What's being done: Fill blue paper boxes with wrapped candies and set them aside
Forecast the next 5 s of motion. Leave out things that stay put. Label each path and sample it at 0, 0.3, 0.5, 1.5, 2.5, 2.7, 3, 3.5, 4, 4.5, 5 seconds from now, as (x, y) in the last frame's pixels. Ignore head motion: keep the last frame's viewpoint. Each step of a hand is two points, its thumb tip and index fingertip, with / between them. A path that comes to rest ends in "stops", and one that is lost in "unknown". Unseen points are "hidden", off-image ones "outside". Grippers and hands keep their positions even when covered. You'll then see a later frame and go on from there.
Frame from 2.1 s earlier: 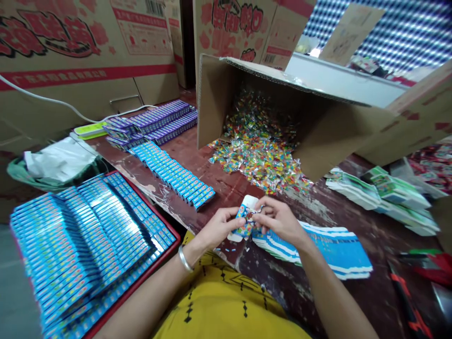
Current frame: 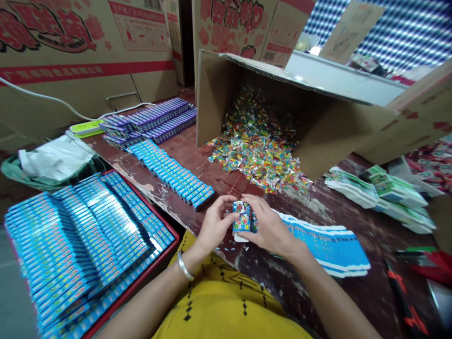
small blue paper candy box: (242, 218) (238, 227) (236, 210) (242, 217) (244, 214) (244, 217) (245, 221) (246, 220) (240, 218) (210, 199) (208, 203)
wrapped candy: hidden hidden (271, 192) (249, 201) hidden hidden hidden hidden hidden hidden hidden
left hand: (240, 214)/(237, 201) (241, 219)/(234, 211) (239, 219)/(233, 206) (242, 224)/(244, 215) (246, 223)/(242, 204) (247, 224)/(241, 208) (246, 223)/(237, 201) (245, 227)/(244, 202) (240, 220)/(234, 204) (212, 201)/(206, 196) (257, 237)/(248, 218)
right hand: (241, 235)/(240, 202) (251, 225)/(249, 196) (273, 193)/(269, 187) (254, 205)/(247, 200) (251, 209)/(249, 205) (251, 209)/(249, 208) (250, 208)/(252, 211) (248, 204)/(251, 208) (236, 232)/(239, 202) (264, 209)/(268, 188) (261, 205)/(259, 204)

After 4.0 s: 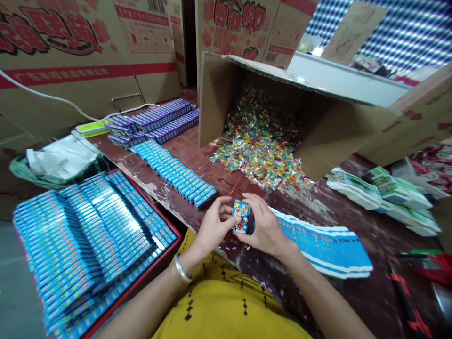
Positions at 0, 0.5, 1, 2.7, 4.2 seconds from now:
small blue paper candy box: (241, 218) (211, 198) stops
small blue paper candy box: hidden (261, 222) (261, 220) (262, 218) (249, 228)
left hand: (241, 219)/(235, 203) (214, 200)/(208, 195) (258, 237)/(249, 218) (260, 222)/(260, 213) (249, 226)/(253, 207)
right hand: (237, 231)/(240, 202) (265, 208)/(269, 188) (262, 205)/(260, 204) unknown

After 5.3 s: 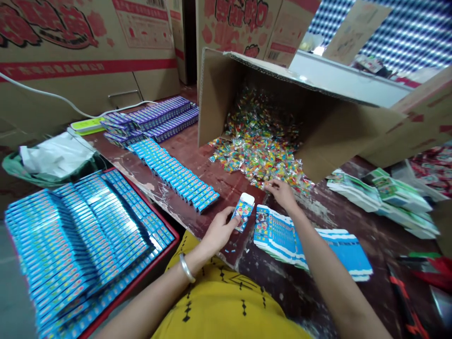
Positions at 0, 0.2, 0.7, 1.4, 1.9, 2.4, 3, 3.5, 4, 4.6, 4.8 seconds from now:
small blue paper candy box: (243, 213) (244, 215) (245, 214) (248, 227) (246, 225) (241, 225) (212, 203) (211, 207) stops
small blue paper candy box: hidden hidden hidden hidden hidden hidden (262, 225) (262, 223) (262, 217) (251, 217) (249, 214)
left hand: (242, 217)/(243, 213) (244, 222)/(245, 213) (245, 221)/(241, 201) (249, 225)/(240, 210) (245, 229)/(247, 204) (244, 223)/(238, 205) (216, 206)/(214, 205) (259, 242)/(252, 224) (268, 234)/(258, 207) (254, 228)/(259, 221) (251, 219)/(251, 213)
right hand: (266, 185)/(267, 188) (267, 186)/(267, 186) (255, 203)/(249, 201) (252, 209)/(256, 209) (249, 208)/(252, 212) (240, 244)/(242, 207) (263, 215)/(269, 195) (265, 207)/(261, 206) (269, 202)/(269, 207) (262, 220)/(263, 211) (259, 217)/(259, 213)

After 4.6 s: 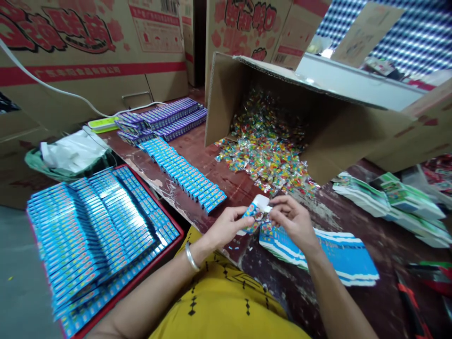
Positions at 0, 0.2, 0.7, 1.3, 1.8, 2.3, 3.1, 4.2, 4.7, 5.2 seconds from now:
small blue paper candy box: (255, 214) (253, 211) (254, 221) (251, 228) (254, 226) (256, 225) (248, 212) (250, 216) (250, 213) (254, 215)
wrapped candy: hidden hidden hidden hidden hidden hidden (270, 181) (252, 201) hidden hidden
left hand: (258, 224)/(263, 219) (255, 215)/(255, 211) (255, 225)/(255, 207) (253, 225)/(246, 209) (256, 228)/(253, 204) (253, 221)/(244, 214) (245, 217)/(247, 211) (249, 222)/(253, 209) (249, 220)/(249, 204) (255, 224)/(252, 203)
right hand: (266, 217)/(267, 208) (263, 214)/(263, 210) (262, 212)/(262, 208) (259, 210)/(262, 212) (258, 206)/(261, 212) (275, 194)/(273, 196) (271, 182)/(271, 184) (254, 202)/(251, 201) (255, 201)/(252, 199) (259, 208)/(256, 206)

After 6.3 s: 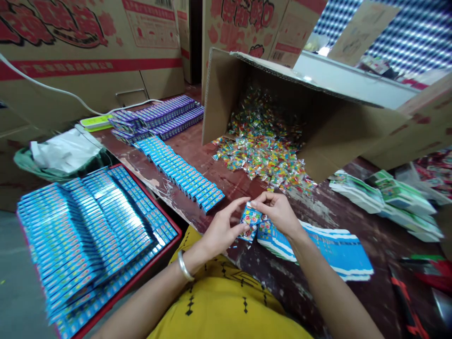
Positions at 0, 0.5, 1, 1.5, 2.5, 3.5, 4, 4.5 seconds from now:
small blue paper candy box: (249, 221) (243, 218) (225, 206) (219, 205) stops
long row of blue candy boxes: (179, 172) (179, 172) (179, 172) (179, 172) (184, 177) (185, 182) stops
left hand: (250, 228)/(252, 201) (243, 219)/(243, 202) (201, 207)/(205, 188) (205, 214)/(223, 191) (173, 175)/(157, 172) (134, 150)/(126, 148) (141, 149)/(135, 148) (141, 148)/(129, 145)
right hand: (252, 204)/(256, 208) (244, 237)/(240, 201) (219, 218)/(232, 198) (207, 217)/(227, 192) (210, 158)/(194, 159) (177, 130)/(167, 135) (166, 131)/(151, 138) (164, 128)/(154, 133)

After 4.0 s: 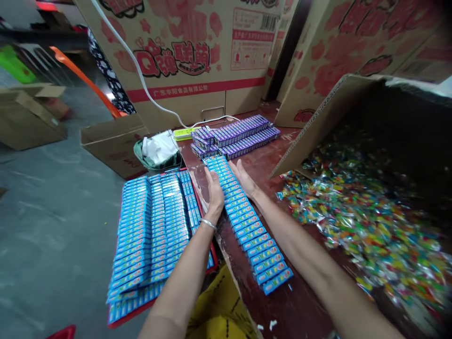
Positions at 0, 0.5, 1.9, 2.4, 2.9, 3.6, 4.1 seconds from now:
long row of blue candy boxes: (238, 211) (239, 212) (238, 215) (191, 222) (166, 224) (160, 223) (159, 226)
left hand: (212, 172)/(205, 166) (212, 171)/(202, 163) (225, 167)/(215, 164) (172, 157)/(163, 157) (160, 172)/(154, 173) (165, 177)/(160, 176) (167, 178)/(163, 177)
right hand: (239, 158)/(221, 160) (240, 157)/(226, 156) (275, 271)/(273, 276) (220, 274)/(221, 276) (176, 262)/(178, 269) (165, 258)/(165, 265) (163, 263)/(161, 273)

